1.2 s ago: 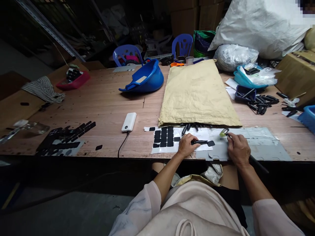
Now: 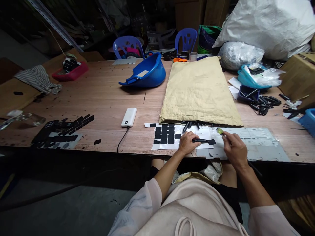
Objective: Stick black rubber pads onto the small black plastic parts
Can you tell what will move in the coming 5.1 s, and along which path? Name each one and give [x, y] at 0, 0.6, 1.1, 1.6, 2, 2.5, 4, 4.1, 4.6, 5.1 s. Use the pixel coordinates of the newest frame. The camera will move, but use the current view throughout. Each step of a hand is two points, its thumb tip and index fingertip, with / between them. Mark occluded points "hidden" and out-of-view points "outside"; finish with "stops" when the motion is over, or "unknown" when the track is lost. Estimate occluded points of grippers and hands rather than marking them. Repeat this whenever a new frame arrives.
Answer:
small yellow-tipped mallet: [220, 132] [227, 132] [227, 132] [227, 131] [226, 132] [227, 132] [218, 133] [223, 133] stops
long black plastic part: [201, 140] [200, 140] [201, 171] hidden hidden hidden hidden hidden hidden hidden
long black plastic part: [185, 128] [185, 128] [185, 128] [185, 128] [182, 131] [199, 140] [199, 139] [199, 139] [199, 139] [197, 170]
left hand: [199, 143]/[199, 139] [198, 141]/[199, 140] [197, 171]/[199, 167] [191, 148]/[192, 146] [182, 132]/[182, 132] [197, 142]/[198, 138] [197, 141]/[199, 138] [197, 141]/[198, 138] [197, 139]/[198, 139] [194, 170]/[195, 167]
right hand: [224, 136]/[221, 131] [231, 135]/[230, 131] [231, 135]/[230, 132] [231, 135]/[230, 131] [231, 135]/[230, 131] [231, 135]/[230, 131] [221, 137]/[219, 133] [227, 136]/[225, 132] [229, 136]/[228, 133] [228, 136]/[227, 133]

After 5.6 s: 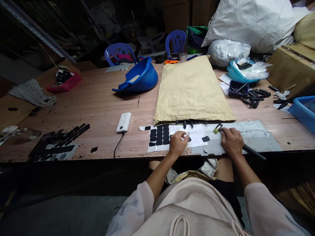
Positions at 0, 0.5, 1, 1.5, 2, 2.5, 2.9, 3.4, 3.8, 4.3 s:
small yellow-tipped mallet: [218, 128] [217, 129] [218, 129] [198, 134] [201, 132] [214, 128] stops
long black plastic part: [185, 125] [186, 133] [194, 138] [194, 139] [195, 139] [194, 139] [194, 139] [197, 163] hidden hidden
left hand: [187, 136]/[187, 136] [185, 136]/[185, 134] [193, 141]/[193, 138] [194, 142]/[194, 138] [194, 142]/[194, 138] [193, 142]/[193, 138] [193, 142]/[193, 139] [195, 165]/[196, 161] [189, 159]/[191, 157] [178, 122]/[177, 121]
right hand: [222, 132]/[221, 129] [222, 132]/[221, 129] [223, 131]/[221, 129] [202, 137]/[198, 134] [203, 137]/[200, 133] [218, 130]/[216, 126] stops

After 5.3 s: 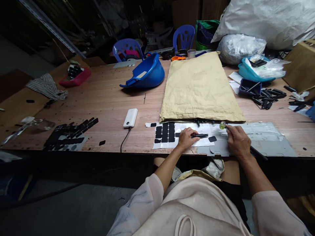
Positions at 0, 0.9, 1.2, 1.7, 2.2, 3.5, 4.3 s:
small yellow-tipped mallet: [223, 126] [204, 133] [215, 127] [219, 128] [220, 127] [220, 128] [205, 130]
long black plastic part: [199, 136] [198, 136] [199, 136] [199, 135] [205, 159] hidden hidden
left hand: [198, 138]/[198, 135] [198, 137]/[198, 135] [197, 138]/[198, 135] [197, 137]/[197, 135] [201, 160]/[202, 157] [195, 138]/[195, 136] [199, 138]/[199, 135]
right hand: [227, 129]/[224, 125] [209, 137]/[204, 132] [218, 132]/[215, 127] [225, 130]/[223, 127] [225, 131]/[223, 127] [225, 131]/[223, 128] [209, 134]/[205, 130]

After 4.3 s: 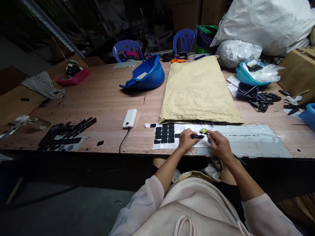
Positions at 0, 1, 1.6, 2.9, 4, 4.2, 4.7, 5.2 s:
small yellow-tipped mallet: [204, 131] [216, 131] [216, 131] [216, 131] [212, 129] [203, 132] [204, 131] [219, 128]
long black plastic part: hidden hidden hidden [189, 122] [198, 136] stops
left hand: [198, 139]/[198, 136] [198, 139]/[198, 137] [194, 132]/[195, 136] [191, 125]/[190, 126] [197, 138]/[197, 135] stops
right hand: [208, 135]/[204, 131] [222, 132]/[219, 129] [221, 134]/[219, 130] [221, 133]/[219, 131] [215, 133]/[212, 129] [207, 136]/[204, 131] [208, 135]/[204, 130] [224, 131]/[221, 127]

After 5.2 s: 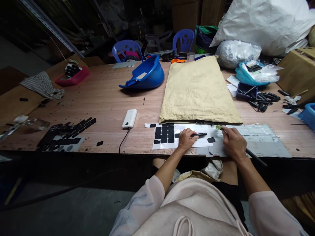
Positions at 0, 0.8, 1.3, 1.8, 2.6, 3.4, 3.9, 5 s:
small yellow-tipped mallet: [219, 128] [219, 130] [219, 129] [218, 130] [219, 130] [206, 132] [200, 136] [216, 133]
long black plastic part: [198, 134] [201, 158] hidden hidden hidden hidden hidden hidden
left hand: [196, 136]/[197, 135] [198, 159]/[199, 156] [200, 163]/[202, 163] [192, 118]/[193, 116] [194, 137]/[195, 135] [198, 139]/[198, 136] [198, 139]/[197, 136] [194, 131]/[194, 138]
right hand: [223, 131]/[221, 126] [223, 133]/[222, 130] [223, 134]/[222, 130] [223, 133]/[222, 130] [223, 133]/[222, 130] [210, 137]/[207, 133] [204, 139]/[201, 135] [221, 136]/[219, 132]

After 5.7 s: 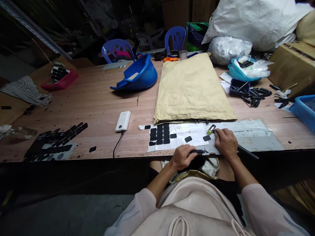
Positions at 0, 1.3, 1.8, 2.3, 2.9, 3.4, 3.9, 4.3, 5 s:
small yellow-tipped mallet: [211, 130] [211, 131] [211, 131] [211, 131] [205, 136] [196, 136] [204, 131] [219, 129] [218, 129]
left hand: [196, 154]/[197, 152] [188, 105]/[188, 105] [191, 113]/[188, 115] [194, 140]/[195, 136] [195, 140]/[195, 137] [195, 138]/[195, 137] [195, 140]/[195, 137] [195, 138]/[194, 137] [185, 168]/[185, 167]
right hand: [216, 133]/[215, 130] [216, 134]/[215, 131] [216, 134]/[215, 131] [218, 135]/[218, 131] [210, 144]/[207, 139] [204, 144]/[197, 136] [210, 140]/[206, 132] [226, 135]/[225, 131] [225, 136]/[224, 131]

